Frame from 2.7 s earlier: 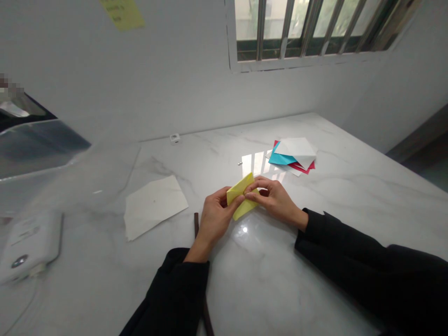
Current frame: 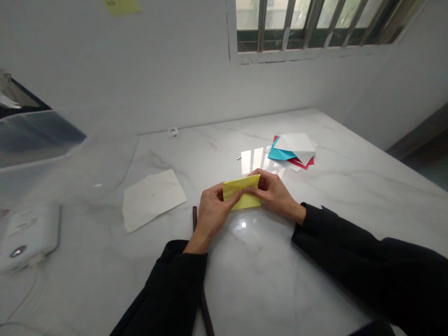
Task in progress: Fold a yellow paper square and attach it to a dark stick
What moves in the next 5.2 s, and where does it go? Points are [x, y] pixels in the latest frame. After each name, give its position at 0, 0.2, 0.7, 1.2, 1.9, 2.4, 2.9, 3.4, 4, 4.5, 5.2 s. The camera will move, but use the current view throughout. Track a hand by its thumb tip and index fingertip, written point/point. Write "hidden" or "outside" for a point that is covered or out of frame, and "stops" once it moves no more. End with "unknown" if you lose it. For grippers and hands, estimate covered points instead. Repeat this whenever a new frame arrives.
yellow paper square: [242, 192] [243, 193] [242, 192] [243, 187] [250, 182] [254, 188] [251, 206] [247, 230] [253, 231] stops
dark brown stick: [202, 289] [202, 289] [202, 289] [202, 289] [202, 289] [206, 292] [173, 334] outside outside stops
left hand: [245, 191]/[241, 188] [246, 191]/[241, 189] [245, 189]/[241, 188] [216, 180]/[215, 174] [191, 210]/[182, 196] [201, 213]/[202, 202] [219, 216]/[217, 203] [233, 234]/[233, 211] [245, 245]/[244, 218] [242, 239]/[246, 220] [241, 240]/[245, 220]
right hand: [244, 191]/[248, 185] [244, 191]/[249, 186] [244, 193]/[243, 188] [246, 187]/[242, 183] [252, 184]/[249, 178] [259, 195]/[253, 182] [256, 210]/[248, 198] [253, 229]/[248, 219] [257, 230]/[252, 218] stops

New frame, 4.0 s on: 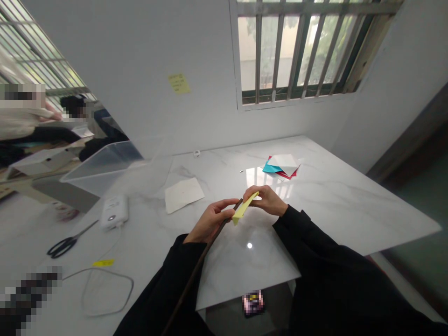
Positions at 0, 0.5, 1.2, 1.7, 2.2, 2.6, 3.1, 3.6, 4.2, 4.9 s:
yellow paper square: [243, 207] [242, 209] [242, 209] [241, 204] [247, 193] [253, 186] [252, 185] [250, 182] [237, 175] [241, 176]
dark brown stick: [202, 259] [202, 258] [201, 258] [203, 256] [206, 250] [214, 234] [217, 236] [220, 235] [223, 226] [223, 229]
small metal pin: hidden hidden hidden hidden hidden hidden hidden [252, 182] [238, 174] [242, 176]
left hand: [237, 211]/[239, 202] [236, 209]/[240, 203] [235, 210]/[239, 203] [237, 208]/[241, 202] [234, 203]/[236, 198] [233, 207]/[237, 204] [235, 210]/[238, 206] [234, 207]/[236, 203] [230, 202]/[229, 198] [231, 204]/[231, 200]
right hand: [245, 205]/[244, 201] [244, 205]/[244, 201] [244, 205]/[244, 202] [243, 206]/[238, 198] [248, 195]/[246, 193] [254, 187]/[253, 186] [254, 186]/[253, 185] [254, 183]/[252, 181] [254, 191]/[257, 173] [253, 192]/[249, 184]

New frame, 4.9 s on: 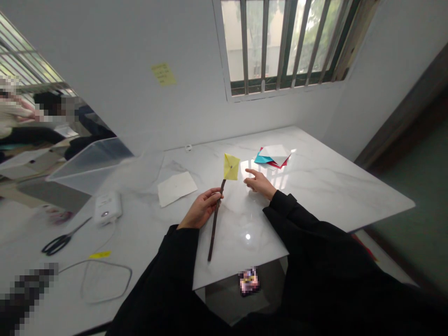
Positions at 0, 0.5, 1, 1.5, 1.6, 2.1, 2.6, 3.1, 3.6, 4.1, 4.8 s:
right hand: [244, 183]/[240, 175] [244, 169]/[244, 175] [238, 181]/[242, 189] [248, 176]/[247, 172] [250, 176]/[249, 169] [243, 188]/[236, 183] [248, 183]/[242, 177] [247, 183]/[244, 172] [247, 182]/[243, 175] [244, 185]/[241, 187] [243, 188]/[240, 193]

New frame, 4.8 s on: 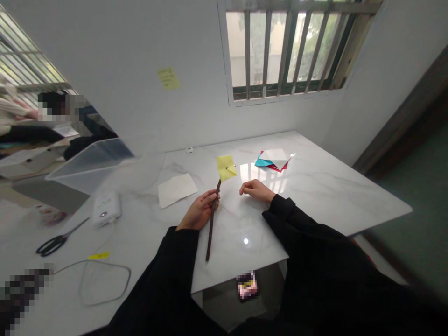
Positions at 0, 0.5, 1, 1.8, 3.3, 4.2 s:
yellow paper square: [226, 167] [200, 163] [215, 161] [214, 178] [220, 178] [219, 181]
dark brown stick: [211, 219] [231, 201] [236, 206] [236, 225] [212, 235] [209, 240]
small metal pin: [227, 167] [201, 162] [216, 162] [215, 178] [221, 178] [220, 181]
left hand: [218, 196]/[218, 192] [218, 187]/[216, 185] [224, 187]/[223, 184] [215, 181]/[212, 178] [216, 183]/[214, 179] [221, 181]/[217, 187]
right hand: [244, 191]/[241, 195] [238, 192]/[237, 195] [230, 203]/[229, 211] [230, 222]/[231, 229] [224, 177]/[226, 179] [223, 180]/[226, 179]

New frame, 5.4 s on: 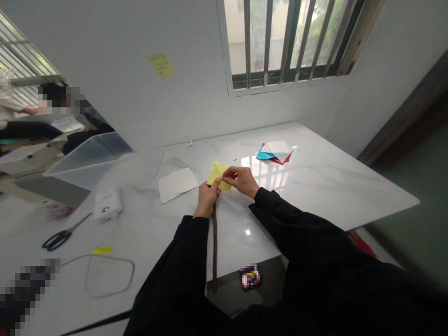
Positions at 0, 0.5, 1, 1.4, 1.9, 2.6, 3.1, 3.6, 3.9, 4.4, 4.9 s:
yellow paper square: [218, 175] [209, 174] [214, 184] [216, 184] [224, 184] [229, 182] [221, 178] [223, 173] [224, 174] [190, 176] [169, 183]
dark brown stick: [215, 237] [216, 234] [213, 240] [209, 241] [204, 248] [209, 250] [216, 242] [213, 237] stops
small metal pin: [222, 178] [237, 175] [235, 171] [231, 159] [234, 163] stops
left hand: [223, 176]/[218, 183] [201, 177]/[202, 180] [206, 183]/[206, 178] [207, 182]/[207, 177] [217, 179]/[219, 176] [225, 180]/[221, 183] [207, 173]/[210, 179] [207, 173]/[210, 176] [212, 175]/[207, 174] [180, 174]/[178, 163] [192, 185]/[183, 176]
right hand: [223, 178]/[223, 177] [239, 176]/[235, 177] [236, 173]/[235, 171] [234, 160]/[230, 160] [225, 184]/[225, 175] [236, 173]/[232, 170] [234, 176]/[233, 173] [237, 166]/[237, 167] [237, 166]/[236, 167] [230, 171]/[228, 174] [227, 175]/[225, 179]

